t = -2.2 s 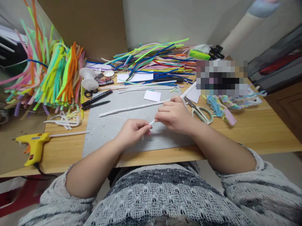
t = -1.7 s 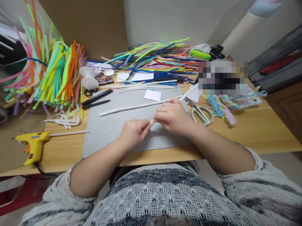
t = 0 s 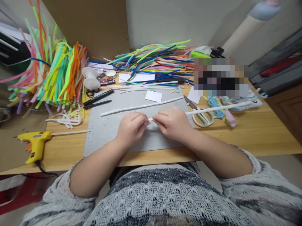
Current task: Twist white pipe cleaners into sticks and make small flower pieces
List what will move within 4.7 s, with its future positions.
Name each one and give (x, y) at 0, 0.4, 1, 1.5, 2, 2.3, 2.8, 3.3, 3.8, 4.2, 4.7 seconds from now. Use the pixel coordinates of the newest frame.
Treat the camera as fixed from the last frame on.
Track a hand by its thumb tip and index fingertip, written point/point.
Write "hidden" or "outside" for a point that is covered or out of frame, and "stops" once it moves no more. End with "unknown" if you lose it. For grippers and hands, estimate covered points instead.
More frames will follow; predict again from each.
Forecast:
long twisted white pipe cleaner stick: (208, 110) (206, 108) (220, 88) (204, 75) (224, 77) (231, 81) (212, 85) (215, 81) (205, 74) (201, 73) (111, 32)
left hand: (148, 122)/(149, 124) (146, 123)/(147, 126) (149, 129)/(145, 129) (145, 121)/(143, 123) (146, 121)/(147, 123) (148, 121)/(144, 124) (149, 128)/(148, 126) (147, 121)/(149, 123) (152, 124)/(150, 125) (153, 125)/(150, 128) (128, 105)/(127, 109)
right hand: (155, 120)/(155, 122) (158, 121)/(156, 122) (159, 127)/(151, 128) (156, 112)/(155, 114) (152, 114)/(154, 115) (154, 120)/(155, 121) (159, 124)/(159, 122) (155, 113)/(156, 113) (154, 115)/(156, 115) (153, 117)/(155, 117) (144, 90)/(143, 90)

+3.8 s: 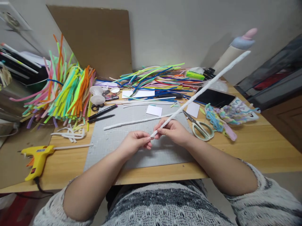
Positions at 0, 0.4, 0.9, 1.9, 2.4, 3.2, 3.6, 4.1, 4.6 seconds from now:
long twisted white pipe cleaner stick: (199, 94) (196, 93) (119, 63) (128, 68) (157, 90) (161, 95) (161, 98) (168, 97) (147, 96)
thin white pipe cleaner: hidden hidden (153, 104) (154, 104) (171, 113) (169, 119) (169, 119) (171, 118) (199, 114)
left hand: (153, 138)/(152, 139) (155, 139)/(151, 142) (131, 120)/(130, 124) (133, 121)/(134, 124) (146, 131)/(142, 135) (148, 132)/(145, 137) (147, 130)/(144, 135) (142, 131)/(140, 136) (147, 141)/(148, 142)
right hand: (156, 130)/(158, 129) (155, 131)/(157, 131) (146, 105)/(145, 105) (141, 109)/(143, 108) (151, 128)/(151, 128) (149, 130)/(149, 131) (148, 130)/(148, 130) (151, 128)/(147, 129) (145, 127)/(146, 130)

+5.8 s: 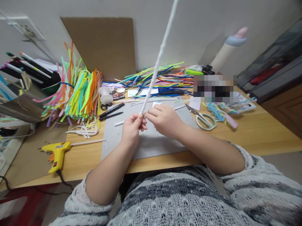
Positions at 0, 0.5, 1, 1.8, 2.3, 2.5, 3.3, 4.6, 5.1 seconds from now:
long twisted white pipe cleaner stick: (159, 58) (196, 86) (184, 95) (212, 92) (218, 108) (237, 120) (277, 135) (249, 157) (247, 147)
thin white pipe cleaner: (172, 110) (177, 110) (159, 107) (161, 99) (171, 94) (177, 123) (128, 102) (152, 136) (141, 127)
left hand: (144, 115)/(143, 120) (146, 121)/(148, 123) (149, 123)/(151, 124) (146, 121)/(147, 120) (150, 115)/(149, 114) (159, 113)/(157, 108) (183, 134)/(178, 137) (179, 142)/(179, 145) (176, 139)/(173, 143)
right hand: (149, 118)/(149, 120) (151, 122)/(153, 124) (157, 118)/(156, 122) (150, 119)/(151, 119) (154, 113)/(155, 119) (163, 113)/(166, 120) (180, 137)/(180, 139) (190, 146)/(183, 146) (186, 153)/(179, 152)

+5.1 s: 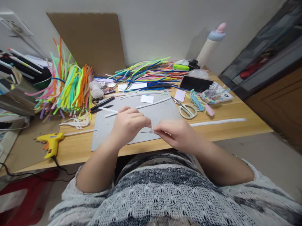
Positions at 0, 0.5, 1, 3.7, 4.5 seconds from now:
long twisted white pipe cleaner stick: (201, 124) (213, 129) (198, 130) (194, 126) hidden
thin white pipe cleaner: (120, 114) (121, 129) (135, 130) (149, 126) (139, 146)
left hand: (150, 123)/(150, 126) (152, 127)/(152, 128) (156, 127)/(156, 133) (151, 123)/(148, 117) (149, 123)/(149, 120)
right hand: (157, 133)/(154, 134) (160, 125)/(154, 122) (161, 125)/(156, 121) (158, 121)/(152, 119) (153, 122)/(150, 123)

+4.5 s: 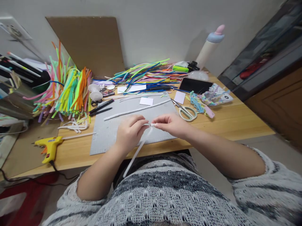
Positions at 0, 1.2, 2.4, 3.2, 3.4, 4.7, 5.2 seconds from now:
long twisted white pipe cleaner stick: hidden (193, 134) (197, 125) (199, 121) (193, 124) (194, 127) (199, 124)
thin white pipe cleaner: (138, 151) (140, 149) (124, 126) (122, 114) (141, 125) (144, 125) (137, 124)
right hand: (152, 126)/(150, 127) (153, 128)/(149, 128) (154, 125)/(149, 125) (155, 130)/(151, 130) (156, 124)/(153, 122) (159, 128)/(153, 126) (159, 130)/(152, 129)

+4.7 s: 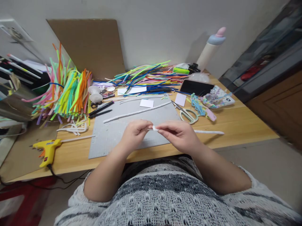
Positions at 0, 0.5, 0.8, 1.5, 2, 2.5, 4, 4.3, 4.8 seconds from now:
long twisted white pipe cleaner stick: (196, 132) (202, 128) (202, 132) (206, 133) (208, 129) (209, 129) (200, 93) (167, 83) (169, 87)
thin white pipe cleaner: (144, 129) (137, 128) (151, 129) (149, 132) (145, 130) (148, 127) (141, 139) (138, 135) (142, 138)
left hand: (153, 126)/(154, 130) (151, 127)/(149, 132) (156, 130)/(156, 136) (157, 134)/(156, 137) (152, 128)/(152, 132) (154, 128)/(153, 134) (145, 123)/(144, 126) (136, 121)/(136, 124) (140, 124)/(141, 127)
right hand: (159, 132)/(153, 129) (160, 134)/(152, 133) (164, 128)/(156, 123) (166, 129)/(157, 125) (163, 135)/(155, 133) (162, 125)/(154, 121) (152, 121)/(150, 121) (164, 104)/(163, 103) (142, 120)/(143, 118)

